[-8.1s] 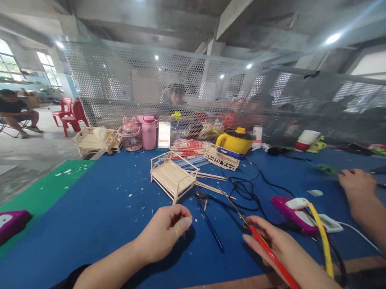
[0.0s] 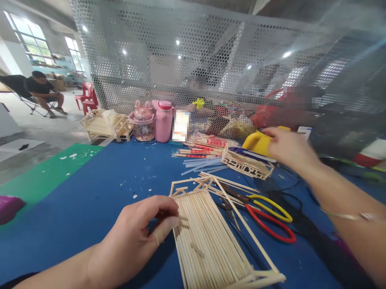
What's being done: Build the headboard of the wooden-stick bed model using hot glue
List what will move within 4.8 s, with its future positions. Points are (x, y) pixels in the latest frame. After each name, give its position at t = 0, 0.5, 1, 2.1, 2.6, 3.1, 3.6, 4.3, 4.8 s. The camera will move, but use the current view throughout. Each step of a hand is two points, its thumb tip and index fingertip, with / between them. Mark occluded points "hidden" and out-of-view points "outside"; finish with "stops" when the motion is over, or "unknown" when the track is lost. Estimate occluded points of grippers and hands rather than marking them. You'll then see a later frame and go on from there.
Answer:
short wooden stick piece: (182, 219) (175, 195) (177, 187) (178, 186) (178, 185) (177, 187) (175, 186) hidden hidden
left hand: (174, 216)/(179, 213) (171, 198)/(163, 198) (176, 189)/(169, 165) (176, 186)/(167, 164) (177, 190)/(170, 168) (175, 193)/(168, 168) (177, 191)/(169, 169) (181, 189)/(170, 170) (181, 193)/(170, 169)
right hand: (266, 142)/(260, 134) (179, 196)/(178, 203) (184, 185)/(184, 189) (180, 183)/(168, 161) (178, 184)/(171, 163) (178, 185)/(171, 164) (176, 186)/(170, 168) (176, 185)/(171, 169) (178, 184)/(170, 171)

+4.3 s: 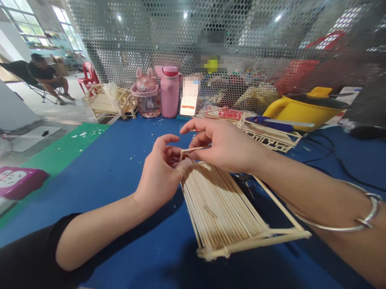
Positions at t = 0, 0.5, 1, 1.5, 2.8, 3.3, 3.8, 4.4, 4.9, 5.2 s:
blue hot glue gun: (271, 124) (271, 124) (271, 124) (271, 124) hidden (269, 122) (311, 132) (247, 162) (240, 166) (242, 167)
short wooden stick piece: hidden hidden (191, 158) (191, 158) (191, 177) stops
left hand: (192, 159)/(179, 140) (193, 162)/(180, 138) (192, 162)/(179, 139) (190, 163)/(178, 138) (179, 157)/(174, 150) (184, 163)/(189, 164) (184, 164)/(187, 172) (184, 165)/(186, 171) (184, 164)/(188, 168) (184, 164)/(187, 171)
right hand: (187, 154)/(180, 137) (189, 153)/(179, 140) (193, 154)/(181, 138) (191, 153)/(183, 142) (366, 100)/(343, 90) (263, 128)/(267, 125) (266, 141)/(270, 129) (234, 174)/(237, 167) (226, 175)/(229, 165) (226, 174)/(228, 165)

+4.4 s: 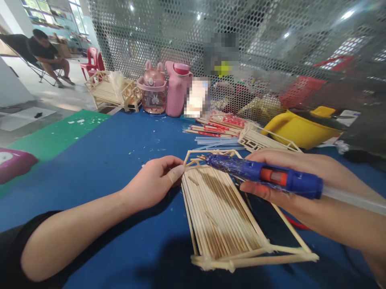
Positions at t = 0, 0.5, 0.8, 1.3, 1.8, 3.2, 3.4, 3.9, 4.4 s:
blue hot glue gun: (265, 174) (256, 177) (258, 179) (259, 180) (257, 178) (264, 173) (265, 173) (259, 175) (356, 154)
right hand: (244, 184)/(246, 177) (234, 184)/(237, 174) (234, 182)/(236, 173) (238, 183)/(240, 179) (240, 183)/(246, 182) (246, 184)/(249, 172) (244, 186)/(244, 172) (240, 187)/(248, 180) (307, 168)/(303, 151)

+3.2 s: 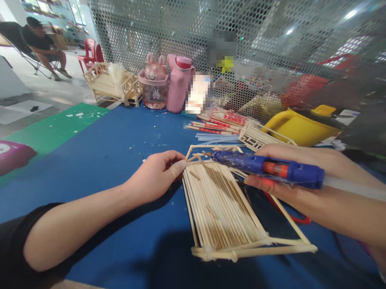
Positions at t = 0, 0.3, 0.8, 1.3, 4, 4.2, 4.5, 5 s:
blue hot glue gun: (268, 167) (269, 167) (263, 169) (361, 149) hidden (287, 137) stops
left hand: (189, 162)/(189, 169) (188, 162)/(190, 169) (188, 162)/(189, 170) (190, 161)/(190, 168) (190, 161)/(191, 168) (189, 161)/(190, 169) (187, 163)/(189, 169) (182, 161)/(181, 158)
right hand: (249, 179)/(252, 167) (247, 180)/(247, 167) (243, 181)/(250, 175) (310, 163)/(305, 147) unknown

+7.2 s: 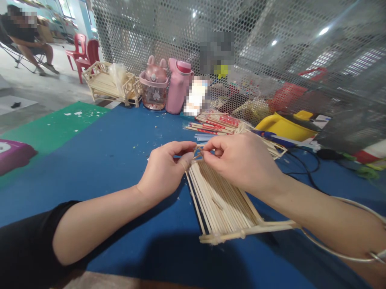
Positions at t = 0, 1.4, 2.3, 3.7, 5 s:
short wooden stick piece: (198, 152) (201, 154) (201, 154) (201, 154) (209, 152)
left hand: (192, 154)/(196, 146) (201, 148)/(198, 120) (203, 153)/(190, 109) (188, 126)/(194, 129) (202, 151)/(195, 130)
right hand: (208, 150)/(204, 153) (288, 170)/(290, 169) (272, 180)/(270, 179) (227, 149)/(218, 148) (222, 143)/(216, 150)

